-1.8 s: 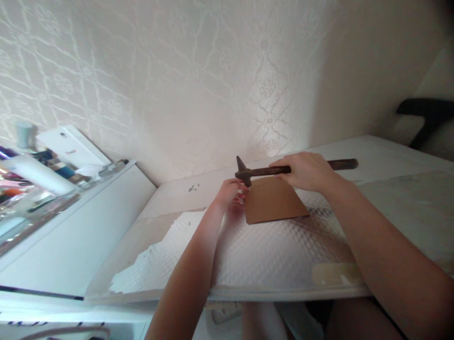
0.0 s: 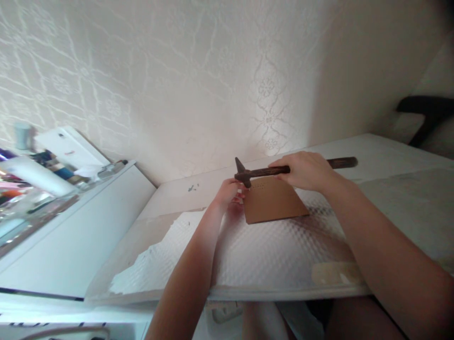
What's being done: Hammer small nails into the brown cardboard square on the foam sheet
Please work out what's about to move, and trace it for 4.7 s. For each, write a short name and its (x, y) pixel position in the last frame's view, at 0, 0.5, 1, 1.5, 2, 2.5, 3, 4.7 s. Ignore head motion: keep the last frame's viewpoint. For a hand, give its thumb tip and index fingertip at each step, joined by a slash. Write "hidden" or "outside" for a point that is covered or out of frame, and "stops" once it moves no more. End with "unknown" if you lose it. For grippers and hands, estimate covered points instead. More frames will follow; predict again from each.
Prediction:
hammer with dark wooden handle: (287, 169) (287, 168) (288, 168) (287, 170) (288, 168) (288, 170) (293, 159) (300, 164)
left hand: (247, 188)/(248, 186) (248, 188)/(248, 186) (249, 188)/(248, 186) (247, 188)/(248, 186) (249, 187)/(248, 186) (246, 188)/(248, 186) (244, 187)/(246, 181) (205, 190)/(207, 186)
right hand: (278, 173)/(269, 168) (277, 173)/(269, 166) (278, 173)/(270, 166) (278, 174)/(269, 167) (278, 173)/(269, 165) (279, 174)/(269, 168) (282, 163)/(284, 156) (294, 160)/(297, 159)

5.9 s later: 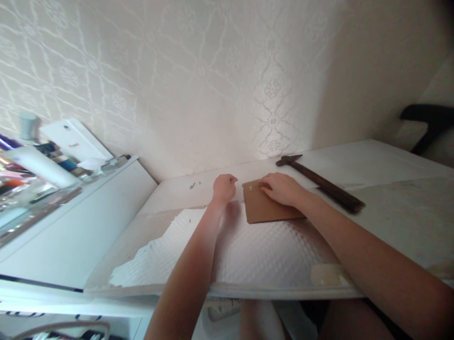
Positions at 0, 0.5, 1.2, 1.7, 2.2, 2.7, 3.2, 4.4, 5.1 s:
hammer with dark wooden handle: (316, 178) (316, 178) (316, 178) (316, 178) (316, 178) (316, 178) (316, 178) (315, 176) (295, 165)
small silver nail: (236, 179) (243, 180) (256, 179) (256, 178) (251, 178) (254, 182) (254, 185) stops
left hand: (232, 181)/(237, 182) (243, 181)/(247, 183) (255, 177)/(254, 175) (259, 178)/(258, 177) (250, 178)/(251, 178) (252, 181)/(254, 181) (255, 186)/(256, 186) (251, 177)/(255, 187) (248, 176)/(255, 186)
right hand: (263, 187)/(260, 189) (262, 190)/(257, 190) (255, 181)/(256, 180) (259, 179)/(257, 181) (261, 182)/(257, 177) (262, 185)/(255, 185) (261, 186)/(255, 186) (304, 171)/(306, 156) (288, 167)/(274, 158)

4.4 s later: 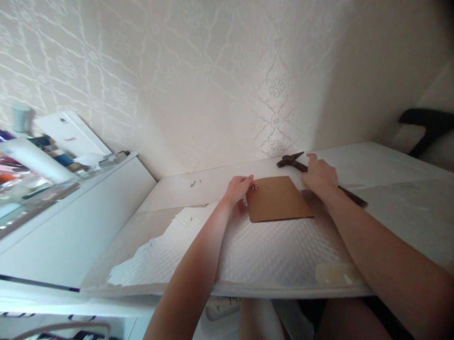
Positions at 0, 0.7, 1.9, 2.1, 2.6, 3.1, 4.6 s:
hammer with dark wooden handle: (317, 176) (299, 164) stops
right hand: (306, 171)/(307, 156) (290, 167)/(277, 158) (289, 172)/(272, 166) stops

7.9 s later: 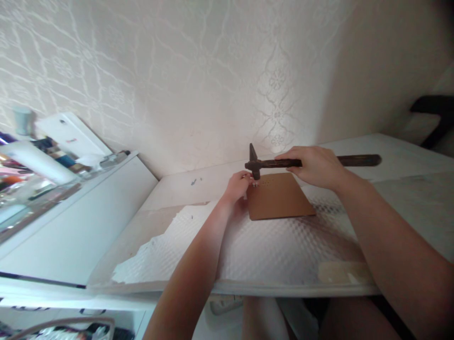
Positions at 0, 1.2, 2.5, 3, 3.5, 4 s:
hammer with dark wooden handle: (301, 162) (300, 165) (321, 170) (320, 173) stops
left hand: (251, 177)/(255, 179) (250, 179)/(255, 181) (250, 175)/(255, 176) (226, 175)/(228, 173) (215, 179)/(209, 177) (207, 182)/(208, 178)
right hand: (291, 167)/(274, 162) (290, 168)/(273, 164) (307, 164)/(311, 157) (305, 165)/(308, 164) (258, 189)/(254, 180) (258, 190)/(254, 183)

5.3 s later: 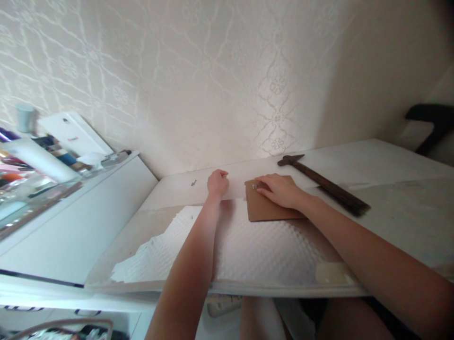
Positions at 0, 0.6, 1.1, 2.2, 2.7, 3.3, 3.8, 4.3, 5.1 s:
hammer with dark wooden handle: (319, 179) (319, 179) (319, 179) (319, 179) (319, 179) (318, 178) (318, 172) (304, 161) (303, 165)
small silver nail: (227, 175) (257, 175) (257, 176) (262, 183) stops
left hand: (223, 177)/(227, 175) (258, 178)/(256, 172) (259, 178)/(258, 173) (261, 185)/(264, 184) (261, 185)/(264, 186) (260, 183)/(264, 186) (256, 170)/(263, 179) (259, 176)/(262, 179) (260, 185)/(262, 181)
right hand: (258, 189)/(255, 182) (262, 177)/(258, 179) (262, 176)/(256, 179) (267, 174)/(261, 175) (268, 174)/(262, 175) (301, 172)/(299, 166) (304, 167)/(301, 155) (291, 164)/(278, 158) (291, 169)/(276, 163)

